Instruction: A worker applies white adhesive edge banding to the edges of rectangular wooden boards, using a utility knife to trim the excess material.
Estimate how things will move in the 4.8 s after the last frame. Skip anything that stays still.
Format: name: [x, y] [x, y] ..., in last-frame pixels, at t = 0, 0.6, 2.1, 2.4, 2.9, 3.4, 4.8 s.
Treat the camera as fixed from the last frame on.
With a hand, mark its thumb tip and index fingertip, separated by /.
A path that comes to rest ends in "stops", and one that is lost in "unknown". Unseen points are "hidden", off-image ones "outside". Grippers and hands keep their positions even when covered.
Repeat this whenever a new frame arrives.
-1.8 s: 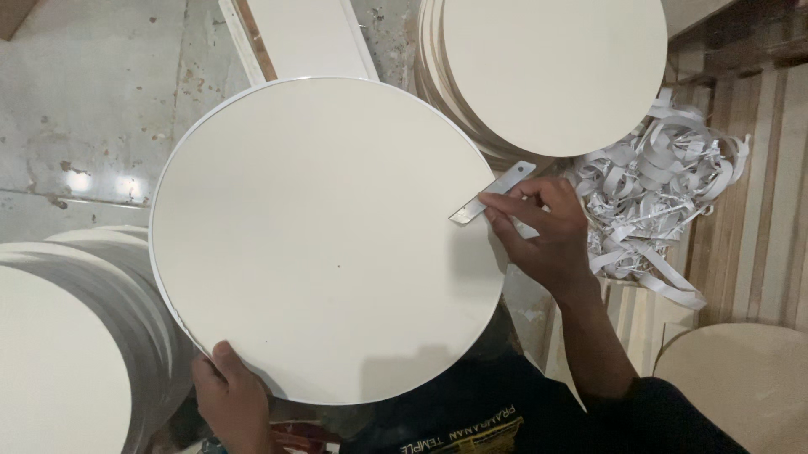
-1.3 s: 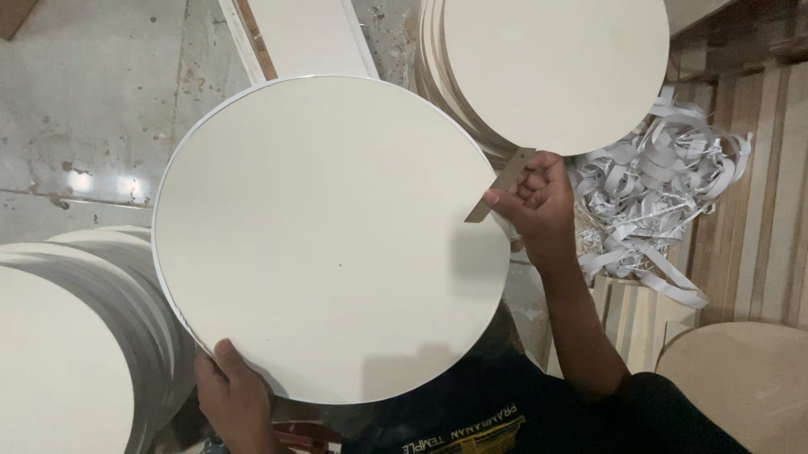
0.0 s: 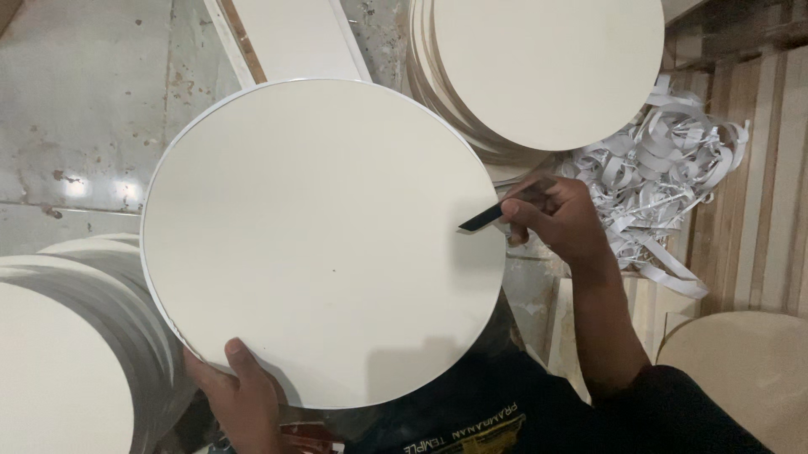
round white board: [323, 243] [324, 243] [316, 229] [330, 239] [348, 254] [350, 275] [359, 300]
metal utility knife blade: [500, 208] [500, 208] [475, 153] [474, 145] [475, 156] [478, 160] [459, 179]
left hand: [228, 343]/[186, 339] [229, 344]/[184, 341] [125, 260]/[130, 238] [141, 214]/[156, 179] [167, 156]/[195, 127] [230, 136]/[257, 114] [303, 198]/[285, 162]
right hand: [507, 206]/[509, 206] [511, 196]/[520, 221] [485, 136]/[495, 169] [481, 129]/[494, 159] [485, 140]/[485, 164] [486, 141]/[489, 166] [466, 162]/[468, 179]

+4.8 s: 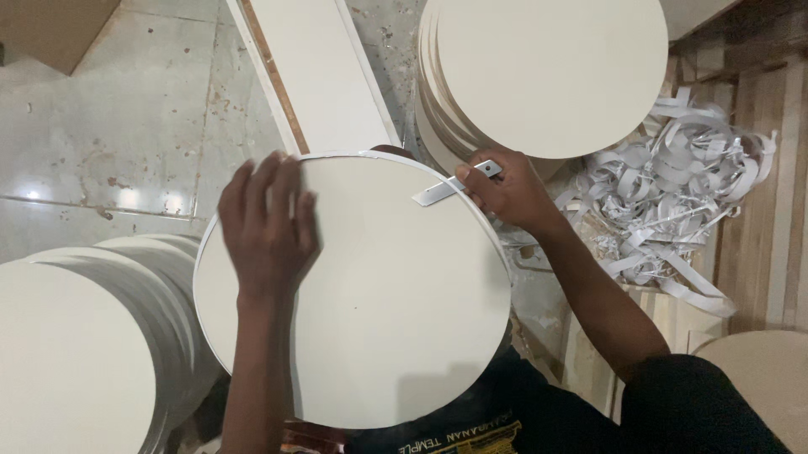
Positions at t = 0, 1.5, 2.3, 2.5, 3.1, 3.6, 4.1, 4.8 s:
round white board: [353, 290] [343, 257] [350, 256] [354, 259] [340, 274] [345, 284] [349, 290] [364, 285]
metal utility knife blade: [456, 184] [450, 162] [460, 161] [456, 157] [448, 155] [447, 158] [435, 161] [453, 174]
left hand: [305, 196]/[291, 165] [158, 202]/[197, 225] [197, 142]/[227, 183] [214, 138]/[239, 180] [275, 121]/[279, 163] [326, 121]/[320, 158] [358, 129]/[345, 160] [206, 351]/[240, 357]
right hand: [461, 168]/[464, 184] [453, 145]/[462, 165] [465, 142]/[472, 162] [459, 140]/[466, 162] [452, 136]/[462, 158] [447, 140]/[457, 158] [435, 143]/[445, 162] [452, 158]/[470, 180]

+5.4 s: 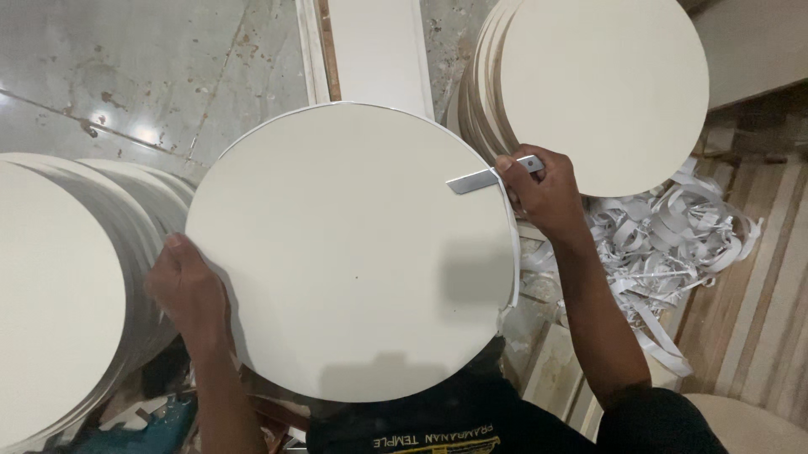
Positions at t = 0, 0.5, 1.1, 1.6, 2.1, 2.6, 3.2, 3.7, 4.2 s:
round white board: [351, 252] [356, 253] [369, 255] [377, 258] [374, 266] [372, 270] [365, 270] stops
metal utility knife blade: [494, 175] [490, 166] [489, 162] [491, 164] [488, 161] [485, 160] [477, 156] [501, 179] [595, 156]
thin white edge banding offcut: [515, 252] [515, 252] [515, 252] [515, 252] [515, 252] [515, 252] [515, 252] [526, 227] [541, 246]
left hand: [169, 238]/[190, 277] [182, 198]/[192, 240] [221, 133]/[242, 177] [279, 99]/[285, 156] [376, 106]/[352, 138] [433, 110]/[395, 141] [468, 107]/[408, 146] [412, 111]/[408, 118] [524, 290]/[538, 294]
right hand: [499, 159]/[510, 185] [496, 147]/[508, 176] [498, 144]/[504, 168] [501, 145]/[506, 169] [493, 143]/[510, 173] [489, 142]/[499, 169] [478, 139]/[490, 163] [510, 160]/[526, 185] [631, 160]/[614, 179]

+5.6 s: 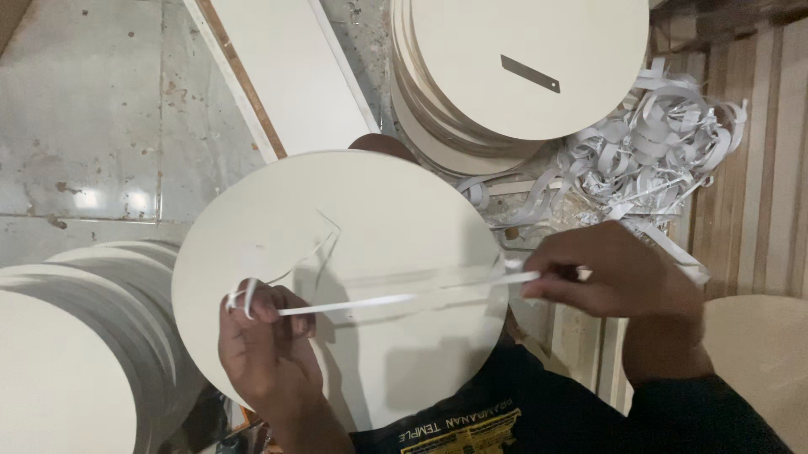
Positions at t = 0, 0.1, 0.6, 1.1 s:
thin white edge banding offcut: [398, 298] [422, 272] [570, 262] [687, 146]
left hand: [268, 307]/[277, 322] [253, 302]/[278, 308] [547, 261]/[561, 250] [430, 243]/[438, 204]
right hand: [527, 294]/[526, 282] [567, 264]/[569, 258] [575, 261]/[551, 250] [689, 140]/[687, 134]

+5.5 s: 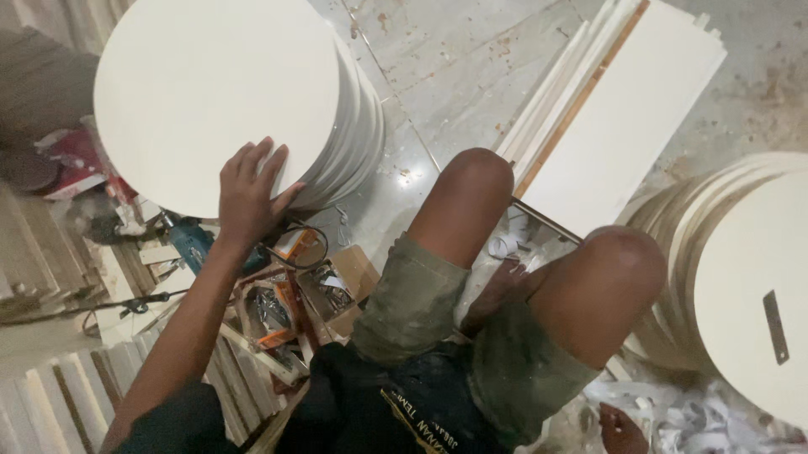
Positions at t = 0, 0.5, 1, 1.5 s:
round white board: [217, 101] [337, 160] stops
curled white edge banding strip: hidden [573, 325] [593, 335] [657, 367]
left hand: [301, 183]/[284, 150] [313, 185]/[300, 159] [508, 217]/[520, 215] outside/[703, 420]
right hand: [606, 403]/[601, 399] [607, 372]/[612, 359] [594, 346]/[596, 353] [651, 448]/[652, 446]

